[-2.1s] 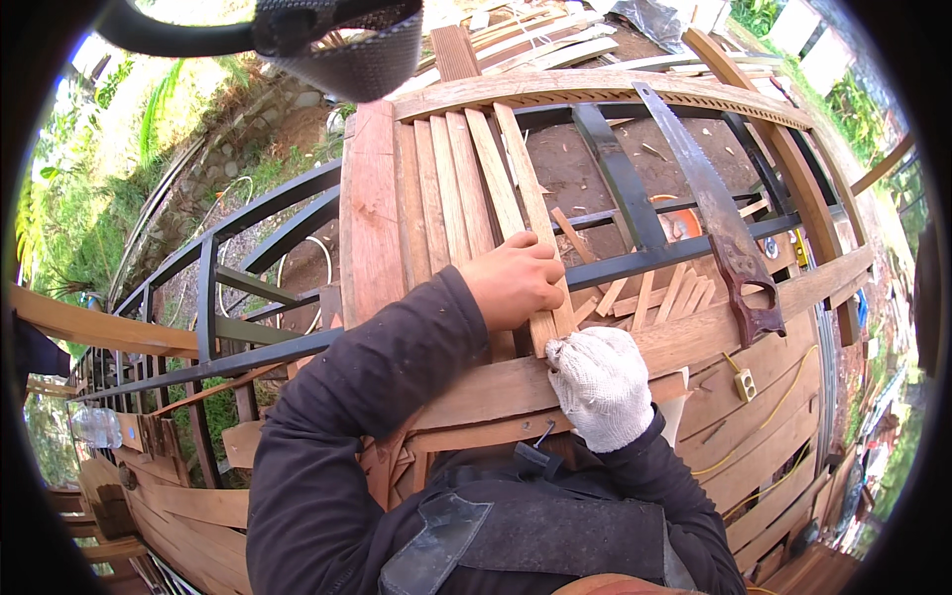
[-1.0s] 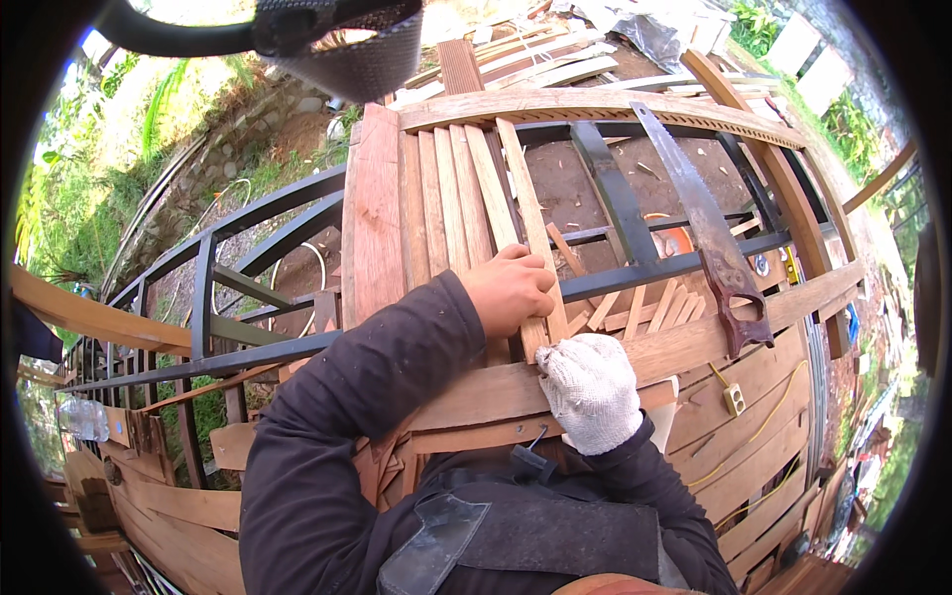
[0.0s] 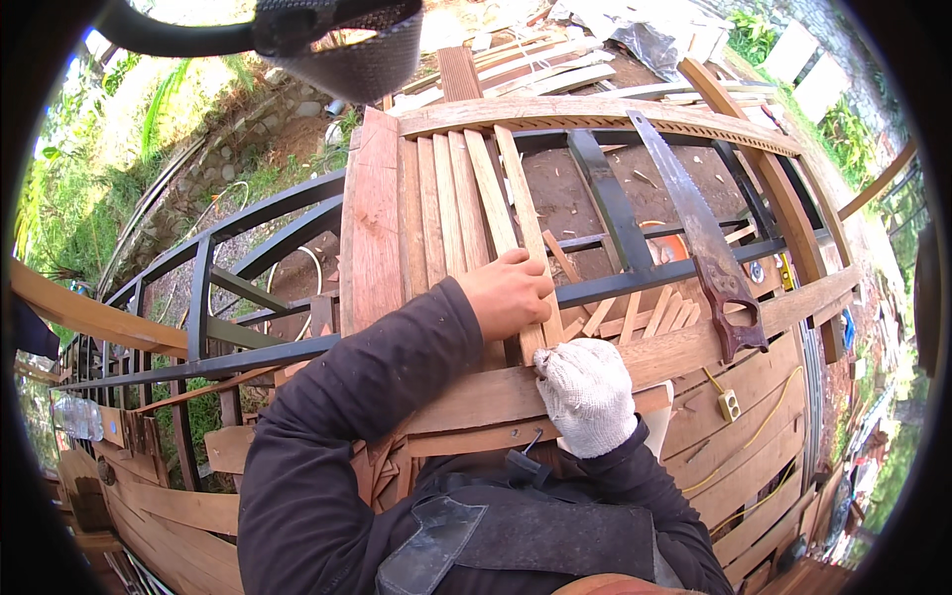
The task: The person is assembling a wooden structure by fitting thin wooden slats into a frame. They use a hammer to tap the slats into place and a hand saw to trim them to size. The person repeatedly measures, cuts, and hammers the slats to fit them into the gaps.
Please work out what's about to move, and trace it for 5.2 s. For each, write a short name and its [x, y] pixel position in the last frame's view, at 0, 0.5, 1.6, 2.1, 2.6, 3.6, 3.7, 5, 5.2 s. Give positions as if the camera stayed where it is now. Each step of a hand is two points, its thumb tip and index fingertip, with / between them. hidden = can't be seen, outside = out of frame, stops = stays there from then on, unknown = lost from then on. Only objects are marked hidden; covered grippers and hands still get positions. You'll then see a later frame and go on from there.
hatchet with dark handle: hidden hidden hidden hidden [626, 522] [742, 469] [736, 461] [575, 357] [575, 356]
small thin marking tool: [538, 372] [554, 368] hidden hidden [715, 448] hidden hidden hidden hidden
left hand: [525, 320]/[522, 320] [537, 311]/[533, 312] [509, 298]/[518, 298] [490, 308]/[519, 303] [506, 281]/[530, 244] [539, 283]/[550, 266] [540, 284]/[551, 266] [557, 322]/[563, 274] [560, 319]/[562, 271]
right hand: [548, 378]/[542, 356] [558, 375]/[553, 348] [547, 369]/[538, 348] [563, 388]/[566, 368] [698, 464]/[705, 460] [710, 450]/[735, 444] [722, 432]/[738, 416] [635, 340]/[615, 321] [635, 344]/[612, 319]

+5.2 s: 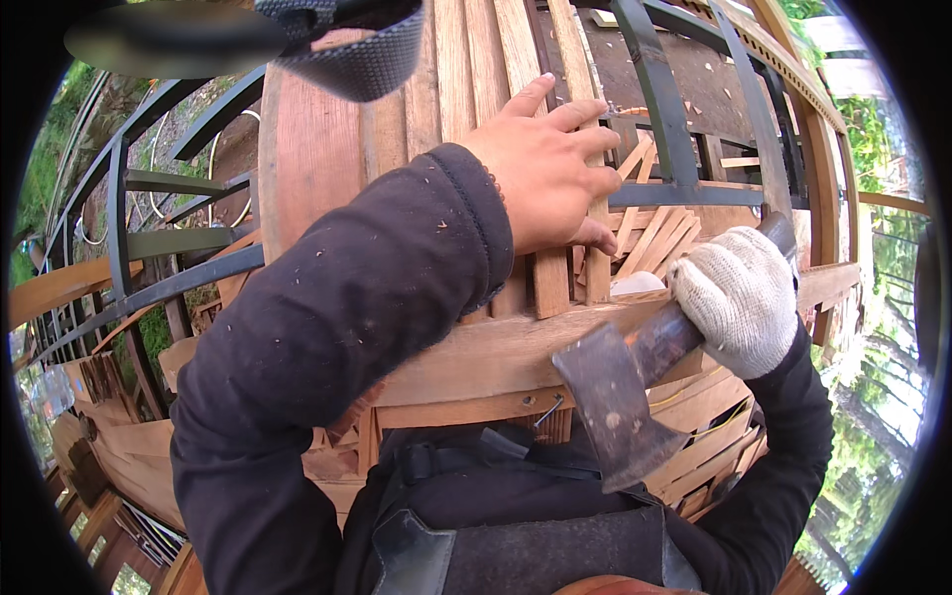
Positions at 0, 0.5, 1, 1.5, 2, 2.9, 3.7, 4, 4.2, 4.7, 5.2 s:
hatchet with dark handle: [657, 354] [716, 291] [689, 340] [669, 344] [676, 331] [692, 320] [766, 299] stops
left hand: [600, 242]/[608, 173] [588, 215]/[615, 159] [529, 236]/[549, 219] [542, 240]/[565, 228] [544, 229]/[563, 222] [545, 232]/[581, 209] [532, 220]/[551, 218] [525, 254]/[536, 227] [518, 257]/[535, 228] [501, 257]/[542, 233] [504, 267]/[543, 240]
right hand: [693, 308]/[679, 272] [699, 340]/[710, 287] [686, 363]/[697, 324] [704, 358]/[696, 304] [712, 338]/[700, 281] [718, 325]/[714, 268] [706, 364]/[740, 321] [707, 365]/[742, 317] [710, 362]/[741, 316] stops

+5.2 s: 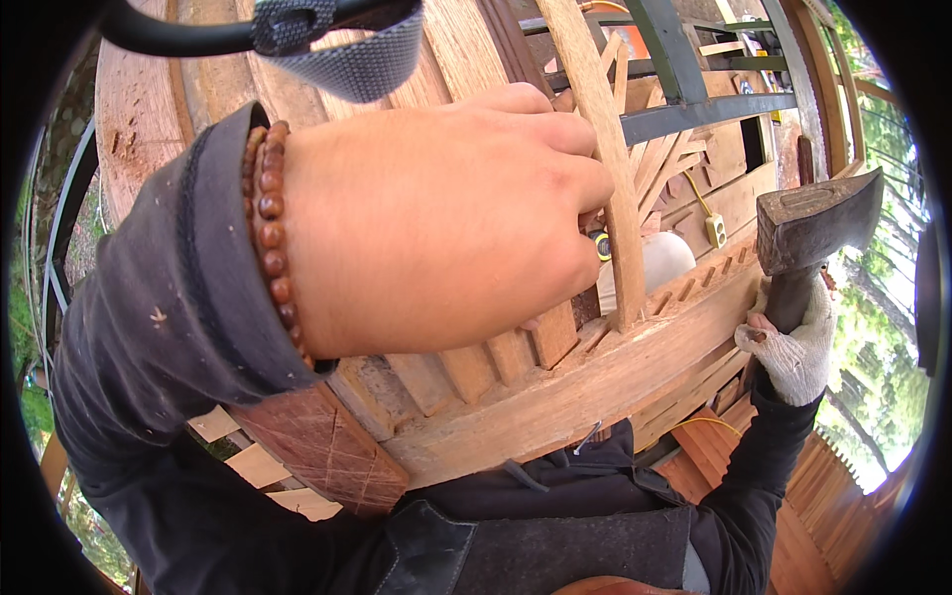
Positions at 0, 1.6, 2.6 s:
thin wooden slat: [488, 97] [576, 118] [576, 118]
hatchet with dark handle: [800, 242] [761, 390] [616, 332]
left hand: [498, 299]/[544, 252] [476, 41]/[476, 38] [475, 334]/[468, 246]
right hand: [752, 319]/[774, 259] [722, 376]/[743, 372] [604, 225]/[611, 223]

